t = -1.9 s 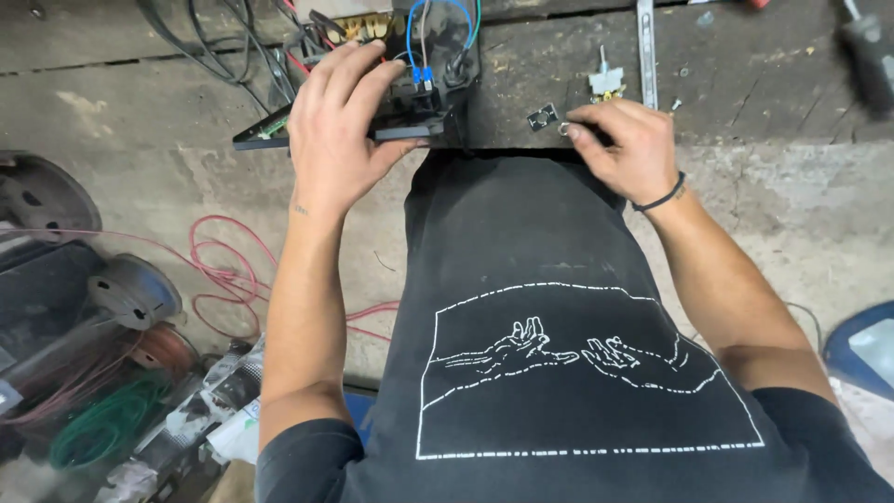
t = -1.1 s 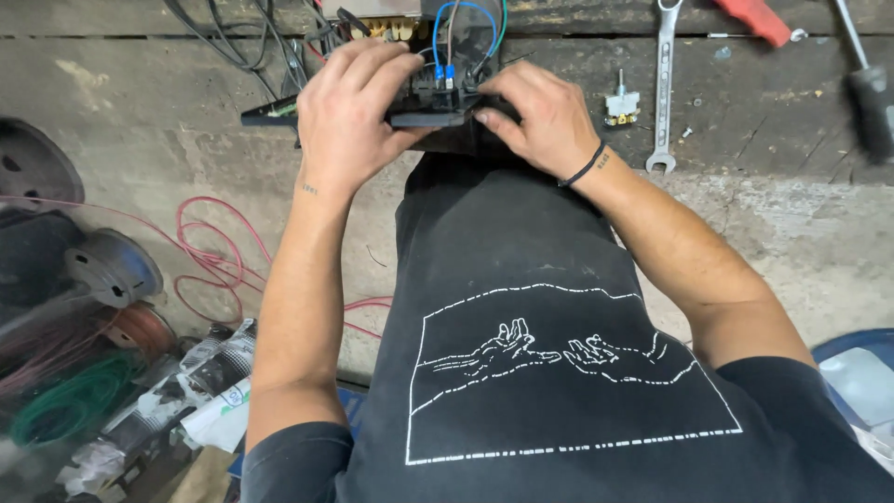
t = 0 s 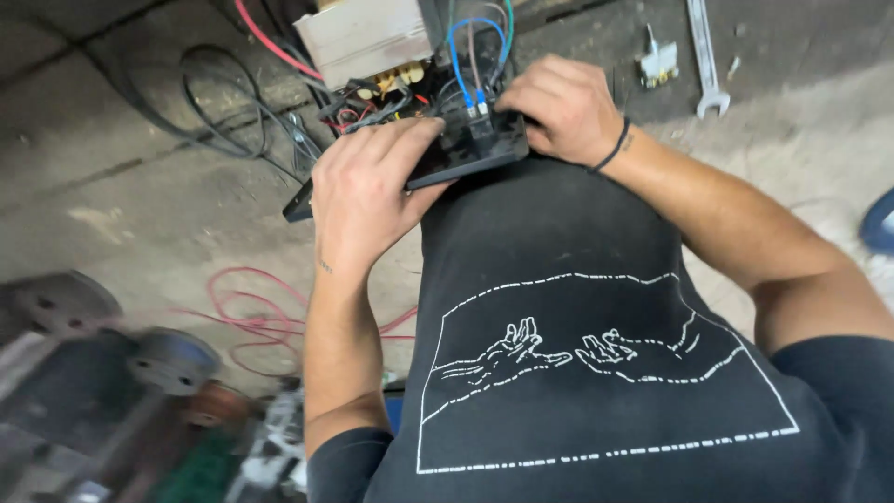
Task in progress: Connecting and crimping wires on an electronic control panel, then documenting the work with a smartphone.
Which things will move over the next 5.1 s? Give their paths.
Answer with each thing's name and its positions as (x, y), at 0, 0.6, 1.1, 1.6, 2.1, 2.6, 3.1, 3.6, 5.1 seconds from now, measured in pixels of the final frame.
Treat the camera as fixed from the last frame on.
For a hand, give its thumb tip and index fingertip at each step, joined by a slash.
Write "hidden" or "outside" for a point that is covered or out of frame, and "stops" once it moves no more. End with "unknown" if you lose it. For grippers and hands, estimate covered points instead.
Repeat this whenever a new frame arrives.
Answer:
black control panel: (419, 170) (448, 151) (441, 141) (456, 158) (425, 177) (425, 174) (417, 172) (416, 172) (391, 175)
left hand: (457, 179)/(436, 125) (436, 185)/(430, 140) (418, 178)/(410, 149) (429, 181)/(413, 150) (430, 183)/(417, 145) (430, 181)/(415, 141) (430, 183)/(416, 140) (431, 185)/(413, 139) (315, 139)/(325, 132)
right hand: (528, 112)/(503, 104) (529, 140)/(531, 119) (548, 150)/(551, 137) (522, 162)/(529, 117) (495, 154)/(503, 120) (492, 137)/(507, 124) (497, 126)/(499, 115) (513, 119)/(501, 117) (414, 218)/(451, 173)

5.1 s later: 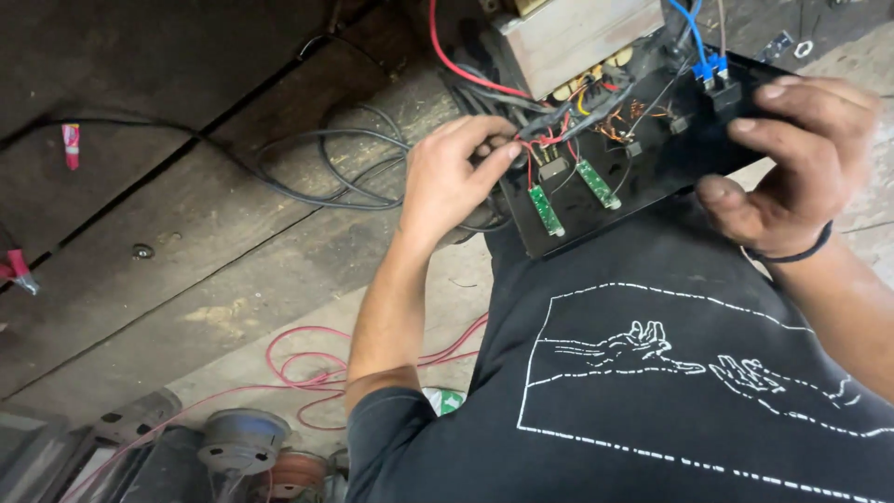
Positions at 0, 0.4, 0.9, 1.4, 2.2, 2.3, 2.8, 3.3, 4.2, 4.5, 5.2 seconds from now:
short red wire: (522, 137) (520, 135) (514, 138) (518, 142) (520, 138) (519, 136) (507, 128) (505, 133) (504, 141) (502, 140) (497, 132)
left hand: (514, 145)/(511, 137) (514, 135)/(515, 130) (518, 141)/(515, 129) (519, 119)/(517, 116) (515, 131)/(511, 128) (514, 130)/(510, 129) (505, 133)/(503, 132) (500, 143)/(501, 148) (505, 159)/(510, 143) (508, 162)/(510, 150) (476, 150)/(481, 134)
right hand: (715, 191)/(748, 127) (690, 186)/(697, 155) (688, 195)/(698, 175) (689, 199)/(696, 179) (690, 196)/(700, 171) (692, 196)/(702, 171) (688, 196)/(697, 170) (691, 196)/(699, 171) (693, 196)/(702, 170) (695, 194)/(702, 167) (694, 190)/(701, 163)

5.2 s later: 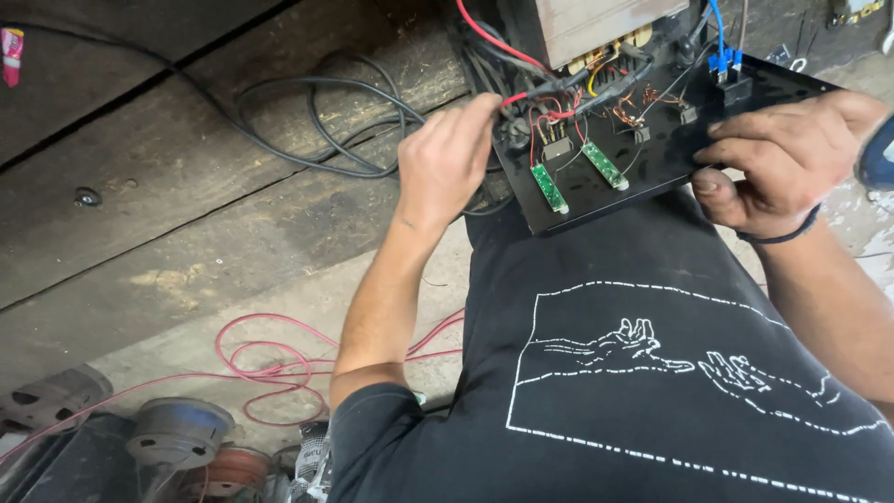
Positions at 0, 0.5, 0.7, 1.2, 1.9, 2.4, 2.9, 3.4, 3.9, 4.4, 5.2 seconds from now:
short red wire: (511, 101) (510, 118) (507, 118) (506, 111) (505, 116) (504, 115) (507, 117) (504, 110) (513, 113) hidden hidden
left hand: (485, 118)/(494, 101) (488, 149)/(495, 128) (501, 151)/(510, 149) (493, 135)/(489, 138) (495, 145)/(503, 150) (484, 132)/(480, 136) (492, 143)/(499, 141) (489, 129)/(481, 126) (493, 181)/(493, 171) (653, 221)/(638, 197) (719, 194)/(700, 171)
right hand: (708, 174)/(711, 152) (698, 181)/(705, 153) (696, 180)/(704, 152) (698, 179)/(705, 149) (696, 177)/(703, 147) (694, 178)/(699, 149) (694, 178)/(701, 149) (699, 173)/(704, 145) (704, 176)/(701, 133) (724, 216)/(712, 184) (753, 171)/(740, 153)

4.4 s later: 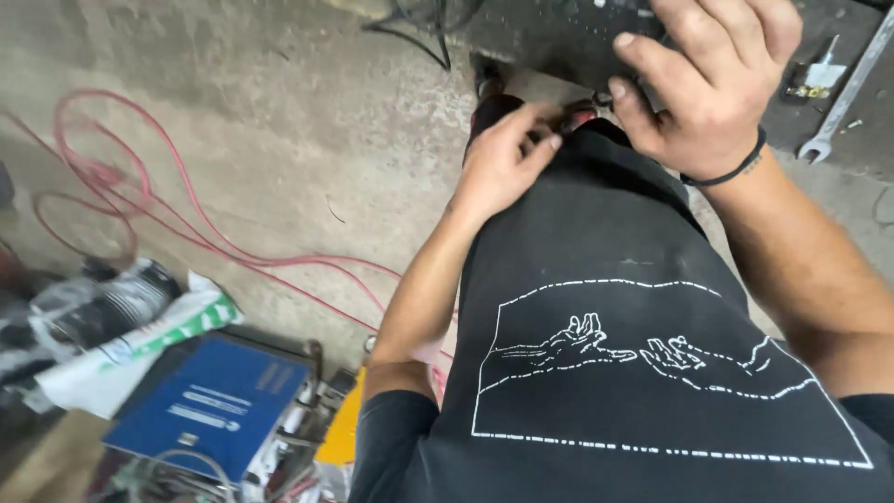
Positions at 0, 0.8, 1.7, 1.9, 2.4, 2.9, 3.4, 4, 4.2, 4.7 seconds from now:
left hand: (552, 141)/(556, 109) (618, 173)/(616, 151) outside outside outside outside outside outside outside outside
right hand: (620, 79)/(630, 47) (656, 163)/(657, 143) (560, 90)/(575, 108) (546, 105)/(554, 119) (524, 120)/(532, 128) (524, 113)/(538, 117) (514, 32)/(523, 37) outside outside outside

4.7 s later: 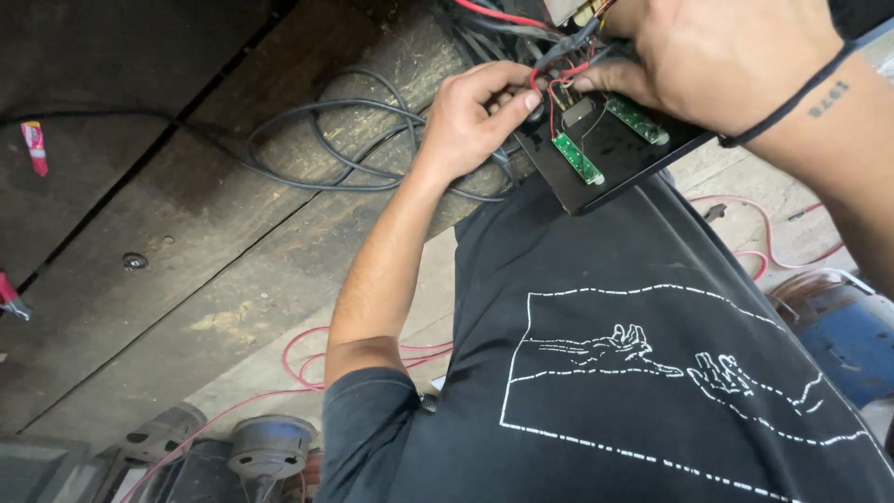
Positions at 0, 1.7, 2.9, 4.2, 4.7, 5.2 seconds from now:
left hand: (535, 95)/(537, 85) (530, 97)/(528, 86) outside unknown

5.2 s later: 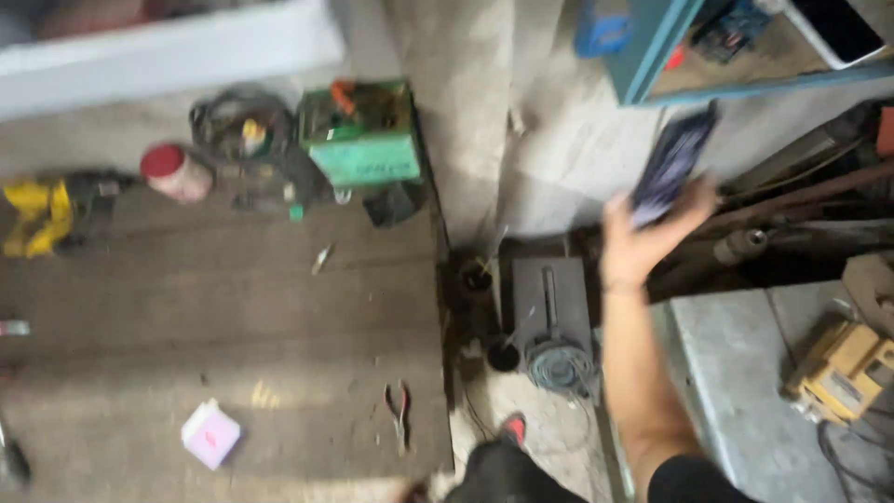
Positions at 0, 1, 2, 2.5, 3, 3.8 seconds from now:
black smartphone: (673, 165) outside outside outside outside outside
left hand: (413, 497)/(417, 472) outside outside outside outside outside
right hand: (615, 192)/(696, 180) outside outside outside outside outside

